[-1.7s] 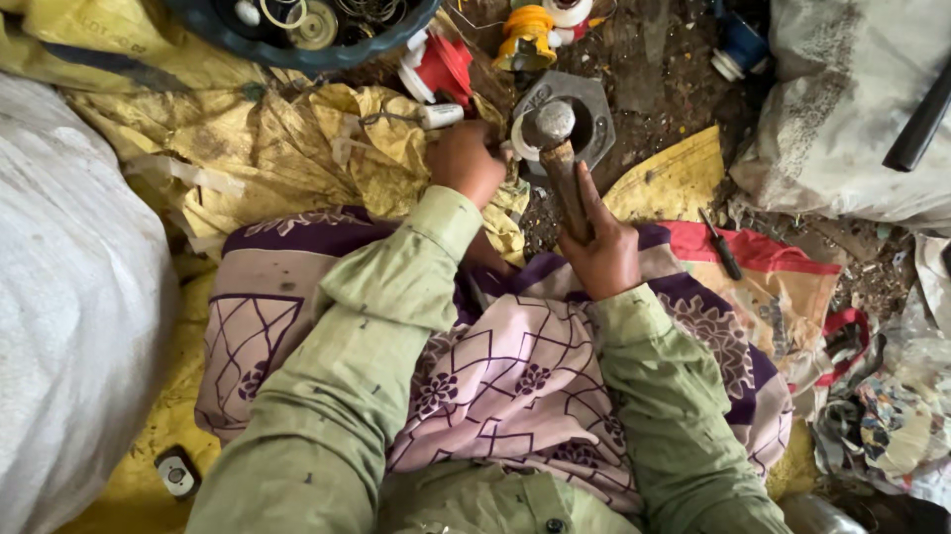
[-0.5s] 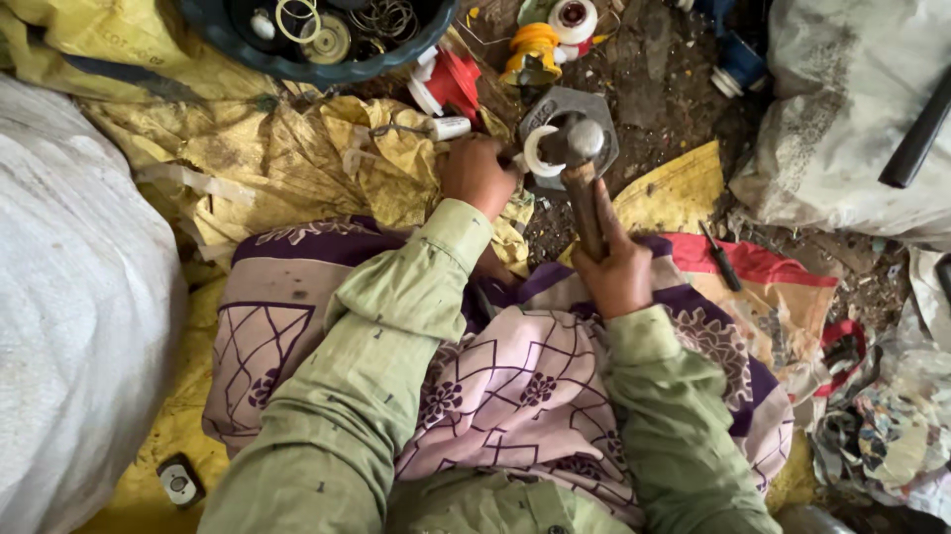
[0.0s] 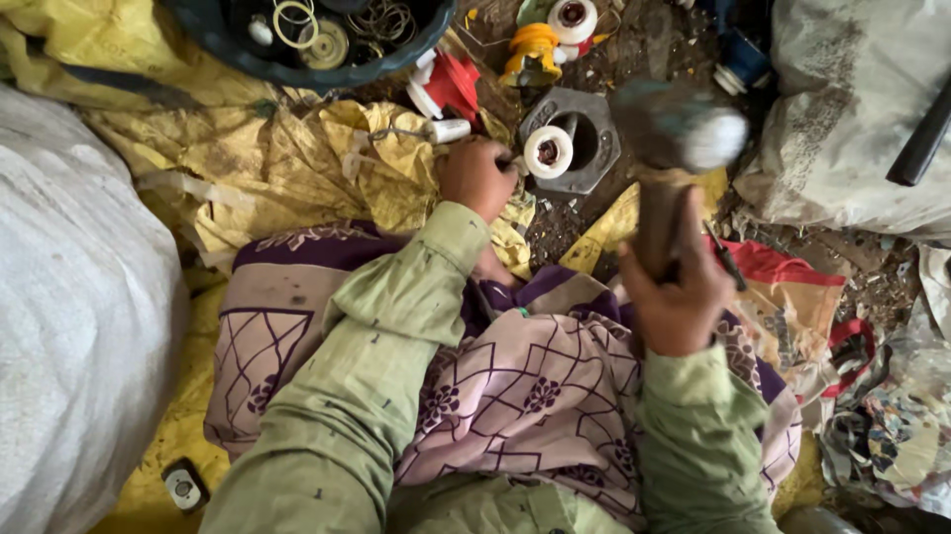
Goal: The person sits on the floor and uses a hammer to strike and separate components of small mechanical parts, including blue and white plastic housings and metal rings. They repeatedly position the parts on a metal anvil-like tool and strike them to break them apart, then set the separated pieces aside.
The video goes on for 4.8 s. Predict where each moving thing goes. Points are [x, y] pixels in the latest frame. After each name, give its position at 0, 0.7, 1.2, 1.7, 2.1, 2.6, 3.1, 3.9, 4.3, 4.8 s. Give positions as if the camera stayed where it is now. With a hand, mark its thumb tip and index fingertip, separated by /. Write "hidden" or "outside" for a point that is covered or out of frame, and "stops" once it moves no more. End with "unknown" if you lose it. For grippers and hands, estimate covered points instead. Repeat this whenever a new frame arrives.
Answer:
wooden-handled hammer: [666, 193] [649, 193] [644, 178] stops
white round plastic cap: [548, 151] [575, 156] [593, 204] [604, 204] [599, 205] [676, 211] [601, 191] hidden hidden hidden
red plastic valve core: [547, 153] [573, 158] [569, 200] [576, 196] [583, 197] [582, 186] [577, 175] [594, 174] [608, 206] [625, 211]
metal coil spring: hidden hidden hidden [575, 195] [580, 196] [578, 186] [581, 182] [587, 175] [609, 224] [599, 221]
thin white ring: hidden hidden hidden hidden hidden hidden hidden [594, 176] [611, 229] [600, 224]
small brass pin with red tip: hidden hidden hidden hidden hidden hidden hidden hidden [631, 185] [653, 196]
small white plastic plunger: hidden hidden hidden hidden hidden hidden hidden [563, 176] [593, 212] [603, 236]
left hand: [518, 164]/[510, 157] [541, 167]/[535, 162] [544, 189]/[540, 182] [553, 188]/[548, 182] [556, 188]/[551, 180] [552, 181]/[548, 179] [562, 175]/[556, 171] [561, 174]/[558, 166] [591, 239]/[597, 228] [591, 252]/[606, 245]
right hand: [626, 245]/[693, 189] [629, 215]/[671, 169] [567, 223]/[631, 158] [581, 221]/[646, 170] [573, 223]/[638, 176] [712, 213]/[695, 184] [691, 171]/[602, 155] [666, 224]/[612, 209] [638, 200]/[614, 184] [633, 198]/[597, 176]

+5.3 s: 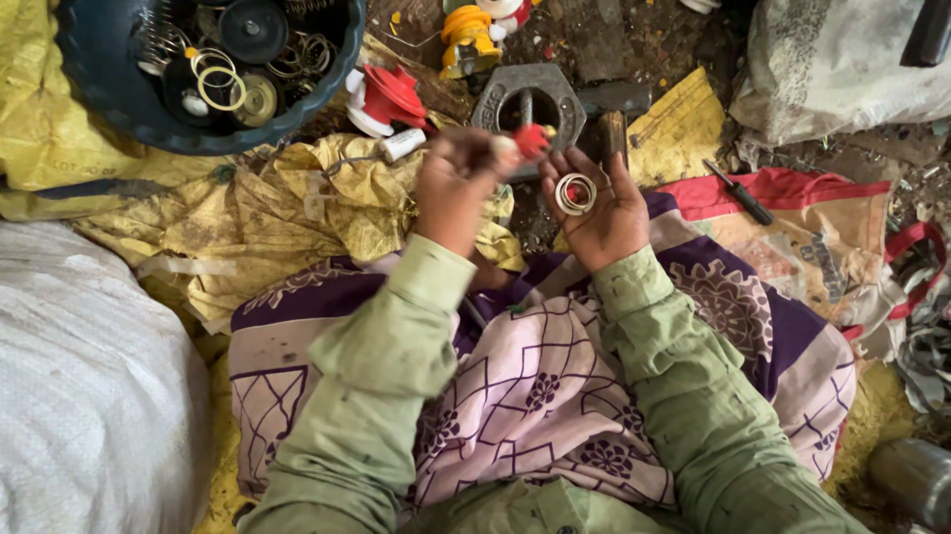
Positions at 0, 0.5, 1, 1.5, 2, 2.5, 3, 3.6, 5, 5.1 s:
red plastic valve core: [530, 141] [501, 158] [492, 167] [503, 182] [515, 198] [526, 215] stops
metal coil spring: [575, 193] [574, 193] [573, 194] [564, 198] [564, 173] [512, 137] [507, 137] [501, 132] [479, 104] [476, 102]
thin white ring: [575, 194] [574, 194] [573, 195] [566, 199] [568, 171] [515, 145] [510, 145] [503, 140] [485, 107] [482, 103]
small brass pin with red tip: [550, 132] [524, 154] [517, 156] hidden hidden hidden hidden hidden hidden hidden
small white plastic plunger: [505, 150] [476, 161] hidden hidden hidden [523, 230] stops
left hand: [513, 157]/[498, 145] [475, 156]/[467, 152] [473, 160]/[474, 149] [558, 213]/[551, 201] [557, 190]/[554, 177] [488, 134]/[502, 127] [482, 131]/[497, 124] [480, 129]/[495, 126] [457, 94]/[473, 95] [458, 95]/[476, 95]
right hand: [624, 155]/[573, 150] [627, 154]/[571, 153] [624, 154]/[567, 155] [619, 155]/[562, 158] [618, 153]/[559, 160] [583, 167]/[551, 154] [554, 191]/[542, 156] [585, 188]/[578, 143] unknown

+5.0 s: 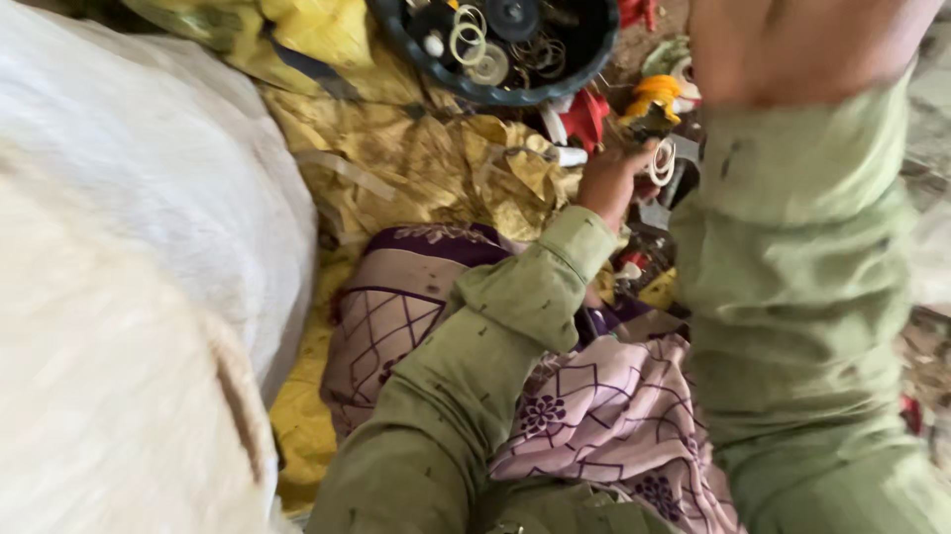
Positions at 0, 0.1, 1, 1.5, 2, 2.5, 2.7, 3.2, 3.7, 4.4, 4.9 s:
wooden-handled hammer: [735, 251] [735, 251] [735, 251] [735, 251] [735, 251] [735, 251] [735, 251] [735, 251] [735, 251] [735, 262] [763, 252]
red plastic valve core: [635, 263] [635, 263] [635, 263] [635, 263] [635, 263] [635, 263] [635, 263] [636, 262] [704, 211] [623, 199] [624, 196]
thin white ring: [663, 163] [667, 159] [721, 210] [763, 229] [730, 224] [913, 135] hidden hidden hidden hidden hidden
small brass pin with red tip: hidden hidden hidden hidden hidden hidden hidden hidden [729, 214] [644, 196] [645, 195]
small white plastic plunger: [629, 273] [629, 273] [629, 273] [629, 273] [629, 273] [629, 273] [629, 273] [652, 244] [684, 205] [606, 198] hidden
left hand: [649, 143]/[655, 150] [655, 144]/[663, 150] [707, 202]/[703, 196] [662, 150]/[677, 154] [667, 149]/[673, 153] [641, 150]/[641, 159] [669, 220]/[651, 213] [630, 267]/[625, 253] [674, 217]/[685, 200] [609, 216]/[598, 200] [597, 197]/[593, 197]

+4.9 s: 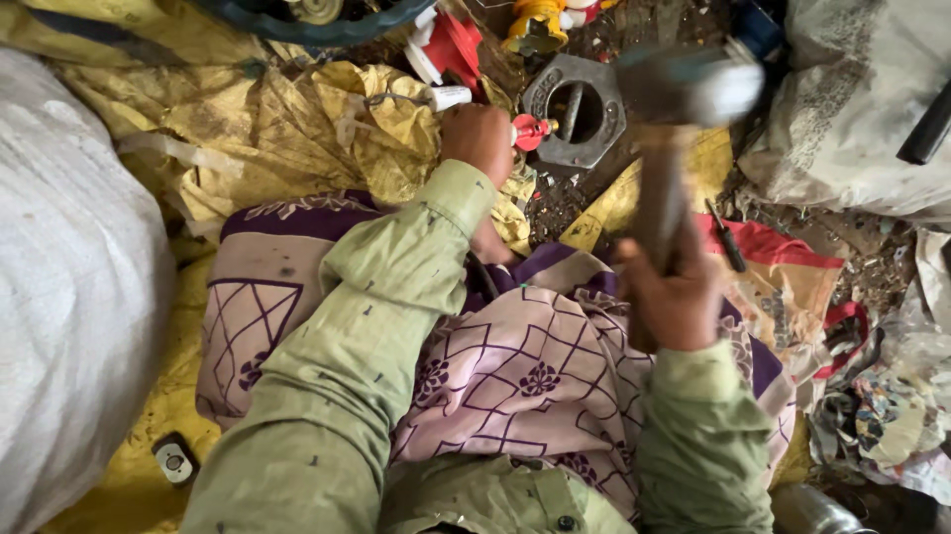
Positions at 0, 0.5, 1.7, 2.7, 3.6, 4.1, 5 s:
wooden-handled hammer: [664, 171] [658, 168] [601, 179] [708, 164] [631, 236] [631, 234] [606, 211]
red plastic valve core: [528, 132] [526, 134] [528, 134] [520, 134] [512, 129] stops
small brass pin with red tip: [550, 126] [546, 128] [549, 127] [548, 130] [557, 143] [562, 151] [563, 152]
left hand: [499, 139]/[495, 140] [498, 134]/[500, 138] [500, 146]/[500, 147] [499, 143]/[499, 144] [547, 143]/[555, 132] [555, 156]/[571, 137] [548, 161]/[548, 148]
right hand: [626, 242]/[665, 192] [621, 246]/[668, 194] [579, 233]/[618, 182] [646, 240]/[716, 192] [625, 235]/[611, 241] [625, 226]/[612, 237] [586, 244]/[628, 190]

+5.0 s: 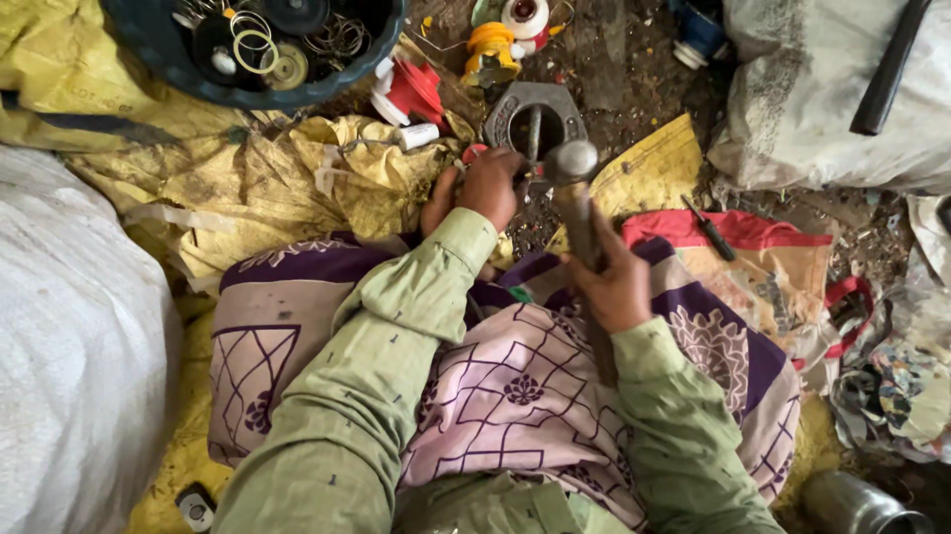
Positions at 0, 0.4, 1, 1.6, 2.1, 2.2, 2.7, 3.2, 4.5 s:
wooden-handled hammer: [580, 223] [574, 217] [601, 214] [620, 206] [619, 211] [650, 204] [657, 202] [668, 203] [628, 218]
left hand: [523, 181]/[520, 168] [513, 180]/[523, 166] [525, 183]/[522, 172] [526, 181]/[525, 163] [528, 186]/[519, 108] [525, 187]/[517, 108] [526, 186]/[517, 108] [529, 194]/[521, 111] [530, 185]/[524, 176]
right hand: [565, 256]/[597, 199] [559, 249]/[591, 194] [581, 249]/[617, 198] [600, 250]/[642, 198] [598, 254]/[634, 204] [615, 260]/[661, 209] [619, 266]/[660, 216] [632, 262]/[680, 211] [606, 257]/[643, 205]

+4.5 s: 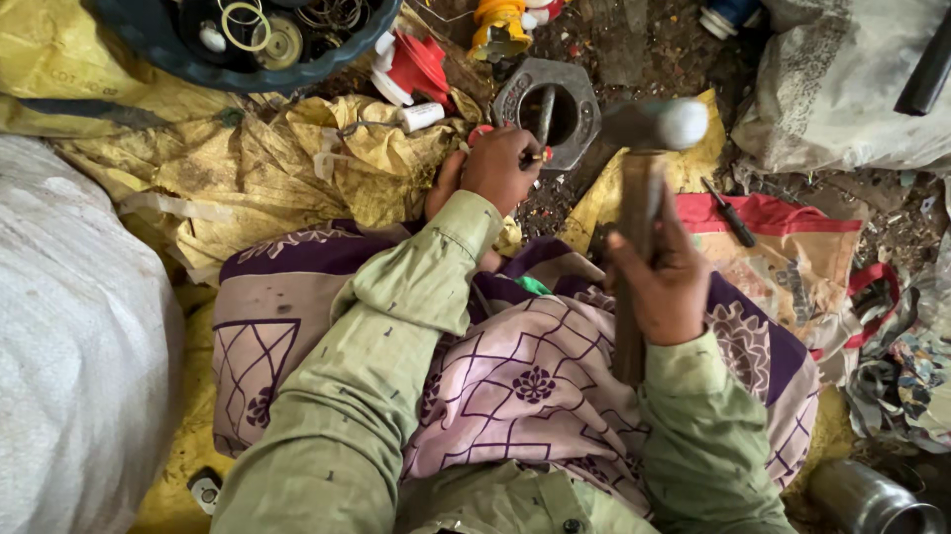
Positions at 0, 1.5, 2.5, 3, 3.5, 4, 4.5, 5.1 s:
wooden-handled hammer: [642, 200] [609, 224] [600, 246] stops
red plastic valve core: [480, 135] [488, 144] [581, 213] [594, 221] [589, 208] [607, 203] [602, 207] [589, 191]
small white plastic plunger: hidden hidden [577, 196] [582, 205] [570, 201] [547, 169] [514, 96] hidden
left hand: [538, 163]/[532, 154] [489, 161]/[471, 134] [571, 206]/[577, 187] [588, 218]/[559, 206] [575, 180]/[569, 220] [547, 150]/[538, 196] [511, 101]/[526, 133] [576, 222]/[589, 161]
right hand: [618, 242]/[659, 186] [608, 215]/[600, 221] [579, 236]/[604, 174] [571, 235]/[595, 181] [584, 223]/[601, 187] [577, 221]/[607, 174] [576, 220]/[605, 176] [582, 228]/[605, 167]

